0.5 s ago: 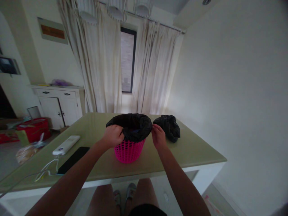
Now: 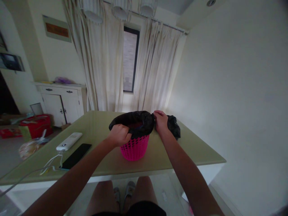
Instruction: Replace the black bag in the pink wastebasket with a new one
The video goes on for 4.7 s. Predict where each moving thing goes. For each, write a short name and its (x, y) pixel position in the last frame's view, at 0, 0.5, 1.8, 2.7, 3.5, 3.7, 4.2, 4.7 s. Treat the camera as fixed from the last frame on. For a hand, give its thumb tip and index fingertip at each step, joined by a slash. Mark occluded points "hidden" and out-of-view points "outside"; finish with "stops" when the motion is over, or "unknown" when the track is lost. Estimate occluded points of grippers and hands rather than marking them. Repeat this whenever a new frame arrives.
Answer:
filled black trash bag: (134, 124) (138, 117) (139, 122) (140, 120) (140, 117) (140, 116) (140, 121) (140, 119)
left hand: (129, 132)/(125, 134) (137, 133)/(133, 135) (136, 121)/(132, 99) (134, 115)/(131, 116) (139, 117)/(137, 121) (135, 113)/(133, 113) (137, 117)/(137, 116) (140, 115)/(138, 110)
right hand: (153, 113)/(155, 111) (138, 89)/(139, 88) (130, 116)/(130, 116) (149, 115)/(151, 97) (145, 91)/(142, 86) (147, 94)/(147, 97) (159, 106)/(155, 111) (139, 114)/(136, 105)

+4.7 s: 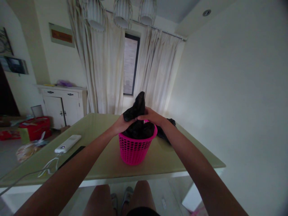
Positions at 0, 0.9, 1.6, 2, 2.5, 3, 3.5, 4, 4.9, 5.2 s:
filled black trash bag: (138, 122) (133, 127) (137, 129) (136, 129) (135, 128) (136, 128) (135, 129) (149, 110) (154, 137) (152, 143)
empty black trash bag: (166, 131) (166, 131) (166, 131) (166, 131) (166, 131) (166, 131) (166, 131) (166, 131) (166, 131) (166, 117)
left hand: (138, 117)/(136, 112) (131, 111)/(131, 112) (129, 124)/(138, 115) (132, 115)/(132, 119) (132, 111)/(130, 118) (132, 111)/(132, 117) (121, 118)/(115, 114) (134, 138)/(130, 139) (131, 134)/(127, 138) (130, 134)/(127, 138)
right hand: (137, 117)/(134, 108) (123, 124)/(123, 120) (130, 120)/(132, 120) (132, 122)/(132, 124) (133, 125)/(133, 119) (136, 120)/(134, 122) (134, 131)/(135, 119) (161, 99)/(160, 100) (157, 134)/(157, 128) (168, 129)/(169, 132)

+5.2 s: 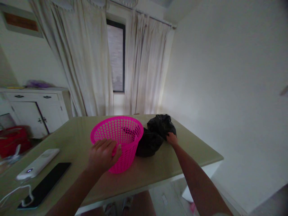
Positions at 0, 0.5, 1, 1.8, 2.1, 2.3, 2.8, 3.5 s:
empty black trash bag: (162, 125) (175, 89) (116, 76) hidden (80, 149) (66, 150) (100, 149) (110, 151)
left hand: (118, 144)/(115, 150) (120, 144)/(116, 150) (123, 140)/(101, 117) (110, 123)/(111, 121) (93, 126)/(97, 114) (84, 126)/(91, 117) (82, 151)/(87, 136) (108, 130)/(112, 122)
right hand: (164, 128)/(165, 131) (196, 36)/(186, 48) (129, 99)/(130, 89) (104, 163)/(95, 163) (124, 138)/(115, 136) (148, 118)/(140, 111) (150, 142)/(146, 136) (137, 124)/(138, 124)

